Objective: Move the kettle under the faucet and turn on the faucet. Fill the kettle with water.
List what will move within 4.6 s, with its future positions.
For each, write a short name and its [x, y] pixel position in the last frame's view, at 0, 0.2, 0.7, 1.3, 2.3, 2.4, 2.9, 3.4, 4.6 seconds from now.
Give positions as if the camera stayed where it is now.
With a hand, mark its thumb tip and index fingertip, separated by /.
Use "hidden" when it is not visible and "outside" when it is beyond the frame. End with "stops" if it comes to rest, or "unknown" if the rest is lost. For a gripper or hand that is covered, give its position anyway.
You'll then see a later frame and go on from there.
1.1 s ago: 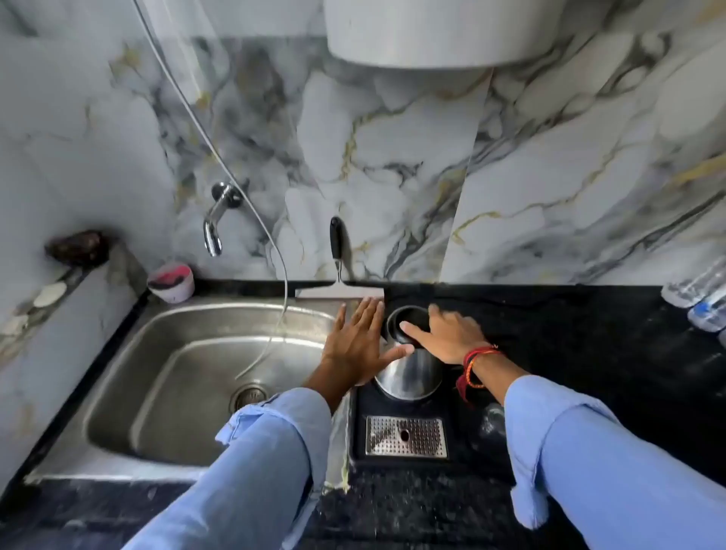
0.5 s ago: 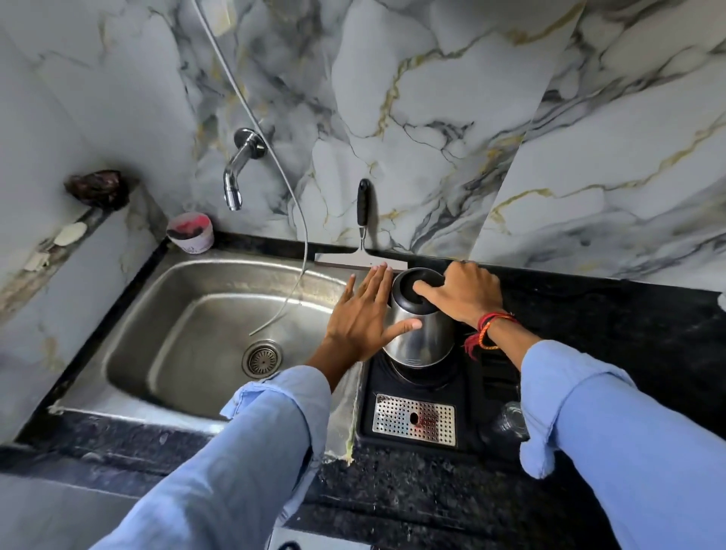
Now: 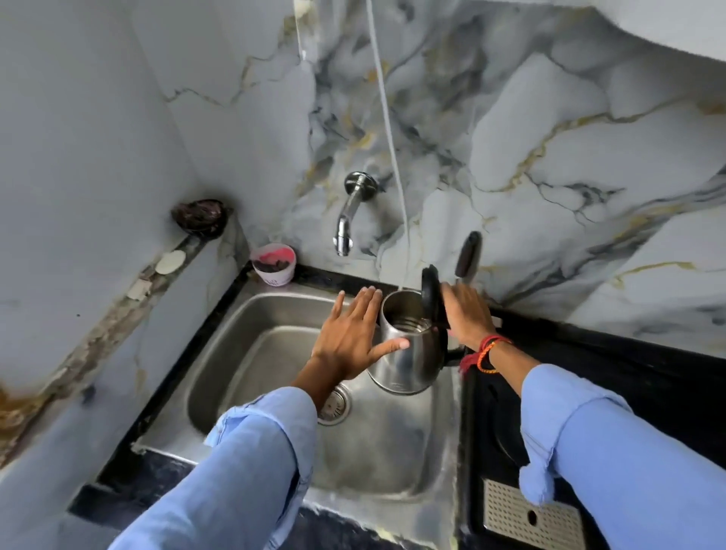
stainless steel kettle with black lid: [408, 342] [364, 322] [345, 298] stops
left hand: [404, 341]/[376, 290] [352, 310]/[330, 275] [357, 246]/[333, 251] [343, 260]/[331, 228] [338, 286]/[320, 244] [338, 285]/[320, 244] [339, 286]/[321, 245] [339, 287]/[321, 246] [345, 247]/[346, 241]
right hand: [442, 299]/[446, 299] [397, 282]/[399, 285] [374, 237]/[366, 263] [371, 228]/[374, 269] [374, 234]/[371, 263] [373, 234]/[373, 266] [382, 238]/[378, 263] [375, 233]/[376, 266] [377, 234]/[376, 269]

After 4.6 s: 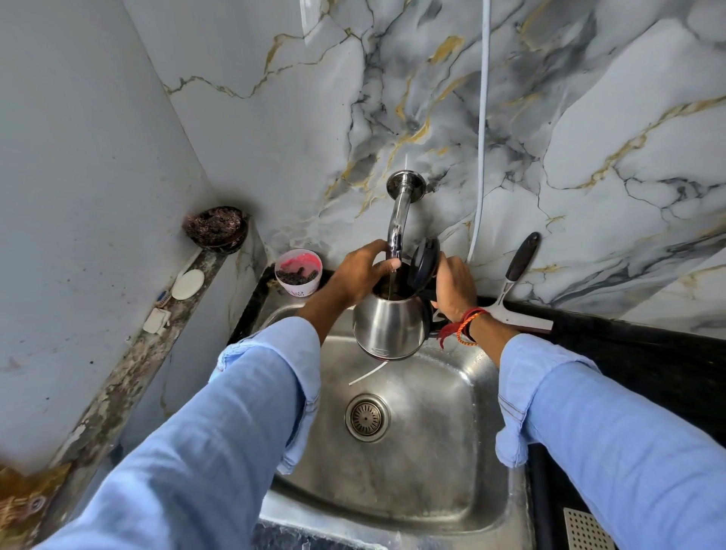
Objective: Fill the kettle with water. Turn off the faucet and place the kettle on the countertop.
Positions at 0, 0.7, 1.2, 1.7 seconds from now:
stainless steel kettle with black lid: [392, 315] [464, 356] [649, 421] [709, 473]
left hand: [397, 261]/[393, 252] [458, 299]/[447, 290] [702, 432]/[631, 329] outside/[672, 379]
right hand: [434, 245]/[429, 283] [498, 284]/[498, 321] [707, 337]/[716, 392] outside

